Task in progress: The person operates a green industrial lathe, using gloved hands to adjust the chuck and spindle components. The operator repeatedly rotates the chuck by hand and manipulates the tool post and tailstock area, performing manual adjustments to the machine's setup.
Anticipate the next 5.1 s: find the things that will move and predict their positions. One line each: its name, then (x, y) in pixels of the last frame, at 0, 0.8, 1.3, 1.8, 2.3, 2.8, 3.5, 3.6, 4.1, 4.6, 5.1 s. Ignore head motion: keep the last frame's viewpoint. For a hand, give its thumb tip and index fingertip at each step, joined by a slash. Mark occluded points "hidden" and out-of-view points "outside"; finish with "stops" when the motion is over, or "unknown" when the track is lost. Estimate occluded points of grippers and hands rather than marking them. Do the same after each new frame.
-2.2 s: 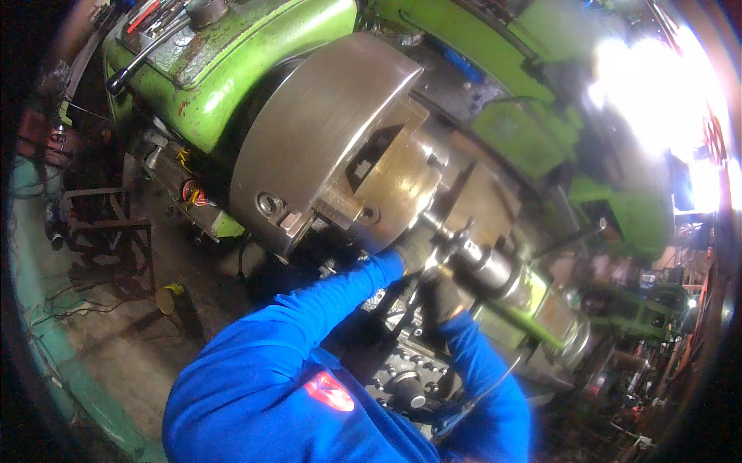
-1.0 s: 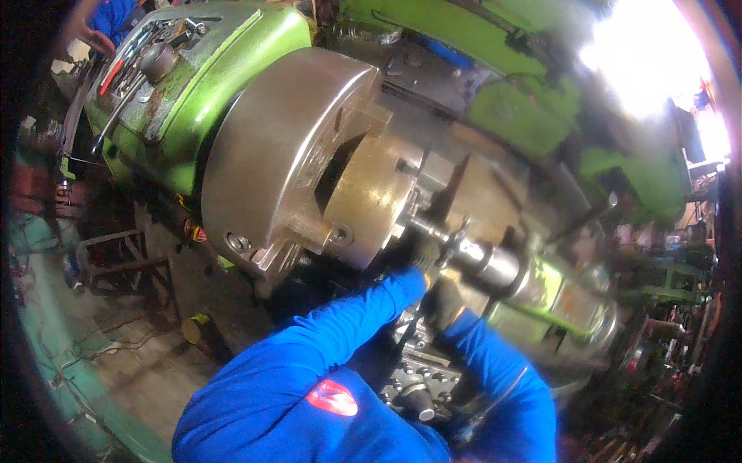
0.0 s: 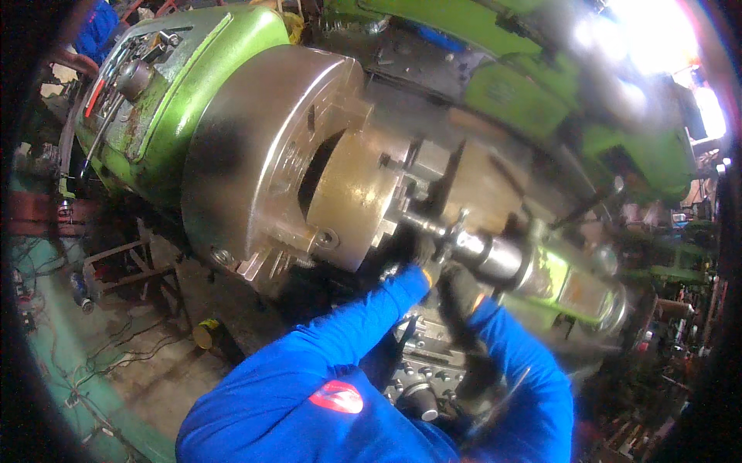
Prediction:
small metal hand tool: (442, 267) hidden hidden (443, 261) (457, 269) (452, 281) (453, 284) (452, 282) (456, 284) (453, 277) (454, 275)
left hand: (451, 237)/(449, 228) (460, 237)/(458, 230) (464, 235)/(462, 229) (429, 235)/(429, 229) (440, 253)/(437, 247) (434, 259)/(436, 257) (444, 269)/(442, 277) (445, 270)/(444, 279) (446, 267)/(446, 273) (450, 248)/(458, 251) (449, 246)/(456, 250)
right hand: (435, 285)/(427, 273) (445, 281)/(438, 274) (440, 285)/(439, 272) (443, 269)/(443, 267) (453, 287)/(449, 283) (466, 305)/(459, 294) (473, 318)/(468, 298) (471, 316)/(467, 299) (470, 312)/(471, 307) (463, 305)/(459, 296) (453, 301)/(460, 301)

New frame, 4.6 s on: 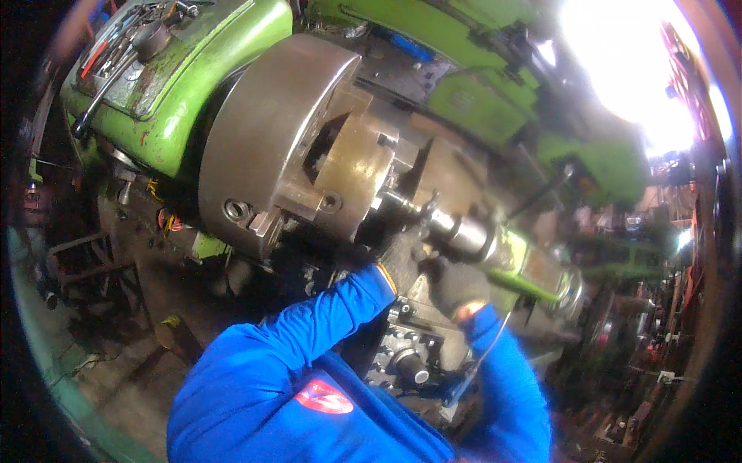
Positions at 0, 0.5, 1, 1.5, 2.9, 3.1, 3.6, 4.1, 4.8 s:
small metal hand tool: (427, 251) (427, 251) (426, 252) (427, 253) (420, 247) (417, 246) (450, 249) (452, 203) (451, 206)
left hand: (424, 225)/(430, 229) (421, 226)/(426, 230) (422, 222)/(428, 228) (426, 232)/(433, 233) (359, 258)/(357, 253) (357, 265)/(357, 259) (306, 255)/(298, 231) (305, 184)/(278, 124) (302, 180)/(273, 126)
right hand: (437, 275)/(432, 269) (429, 272)/(433, 274) (429, 277)/(433, 273) (430, 274)/(432, 268) (421, 278)/(416, 259) (419, 274)/(414, 259) (444, 245)/(438, 226) (448, 190)/(439, 181) (440, 183)/(435, 187)

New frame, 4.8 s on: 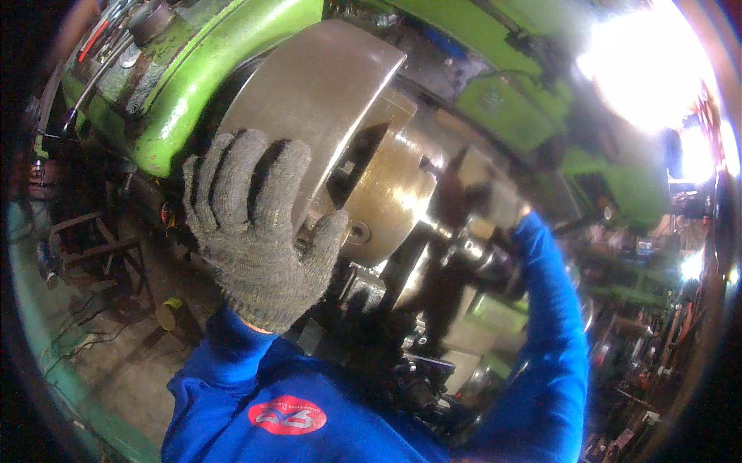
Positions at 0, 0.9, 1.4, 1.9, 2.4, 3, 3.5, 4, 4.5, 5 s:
left hand: (329, 214)/(295, 146) (466, 273)/(486, 237) (490, 218)/(494, 206) (488, 206)/(495, 199) (490, 207)/(493, 201) (489, 211)/(494, 201) (493, 213)/(492, 205) (489, 209)/(492, 202) (487, 211)/(488, 205) (505, 191)/(498, 177)
right hand: (473, 202)/(465, 203) (493, 220)/(487, 196) (502, 228)/(499, 213) (502, 217)/(497, 208) (498, 221)/(494, 213) (501, 221)/(501, 214) (502, 219)/(504, 213) (501, 220)/(503, 213) (501, 217)/(503, 212) (500, 214)/(498, 204)

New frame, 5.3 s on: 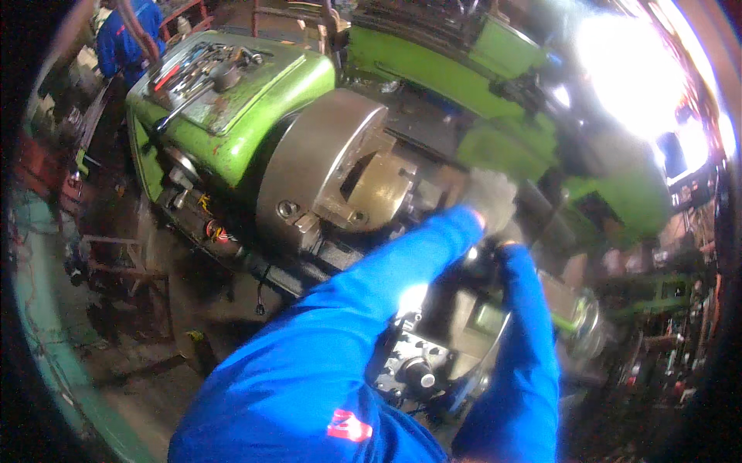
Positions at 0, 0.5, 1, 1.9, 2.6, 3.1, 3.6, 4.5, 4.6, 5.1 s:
small metal hand tool: hidden (464, 220) (475, 221) (498, 238) (439, 280) (434, 277) (438, 278) (443, 269) stops
left hand: (506, 205)/(497, 196) (405, 296)/(402, 293) (389, 284)/(386, 282) (399, 289)/(396, 287) (430, 265)/(432, 256) (438, 256)/(433, 254) (435, 254)/(432, 248) (437, 251)/(443, 247) (437, 251)/(444, 250) (429, 232)/(440, 237)
right hand: (486, 218)/(484, 202) (483, 216)/(478, 195) (484, 216)/(485, 213) (506, 261)/(503, 241) (438, 298)/(436, 284) (428, 300)/(420, 293) (420, 294)/(416, 294) (441, 282)/(438, 276) (442, 280)/(437, 277) (436, 287)/(435, 284)

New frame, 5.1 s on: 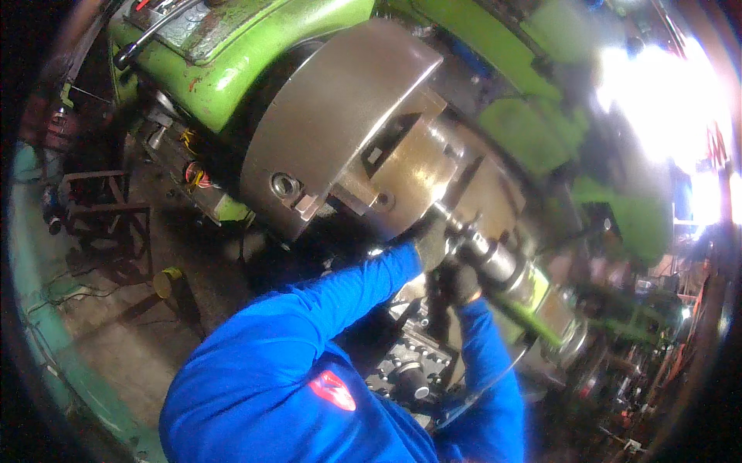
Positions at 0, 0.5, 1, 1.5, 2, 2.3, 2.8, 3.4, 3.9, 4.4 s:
small metal hand tool: (451, 248) (448, 249) (446, 252) (448, 250) hidden hidden hidden hidden hidden (435, 266)
left hand: (447, 211)/(457, 220) (445, 238)/(443, 230) (447, 261)/(445, 233) (438, 265)/(448, 247) (430, 257)/(442, 245) (439, 264)/(446, 241) (439, 255)/(446, 238) (444, 256)/(448, 238) (447, 248)/(445, 231) (402, 263)/(402, 243)
right hand: (439, 270)/(438, 266) (445, 259)/(433, 262) (442, 259)/(431, 266) (441, 259)/(434, 271) (439, 262)/(430, 264) (437, 269)/(430, 262) (439, 265)/(435, 254) (442, 264)/(439, 251) (447, 267)/(443, 260) (445, 274)/(444, 265)

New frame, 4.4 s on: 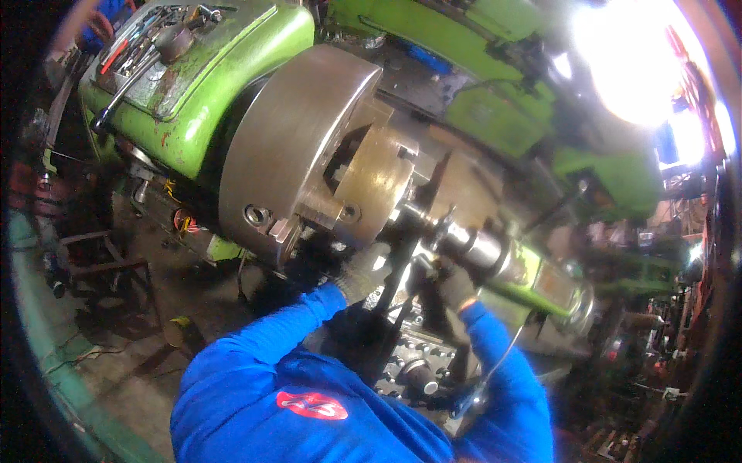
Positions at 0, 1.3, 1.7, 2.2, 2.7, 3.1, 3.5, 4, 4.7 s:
small metal hand tool: (425, 265) (528, 234) (524, 230) (508, 239) hidden hidden hidden (479, 227) hidden
left hand: (391, 268)/(387, 249) (240, 92)/(236, 82) (229, 88)/(229, 66) (236, 68)/(225, 54) (232, 78)/(222, 68) (220, 77)/(207, 73) (232, 74)/(219, 70) (230, 71)/(222, 60) (494, 209)/(490, 207)
right hand: (437, 271)/(434, 263) (523, 241)/(537, 229) (524, 240)/(534, 222) (511, 236)/(512, 225) (467, 238)/(470, 228) (461, 232)/(465, 223) (469, 236)/(473, 219) (482, 229)/(489, 210) (510, 228)/(510, 208)

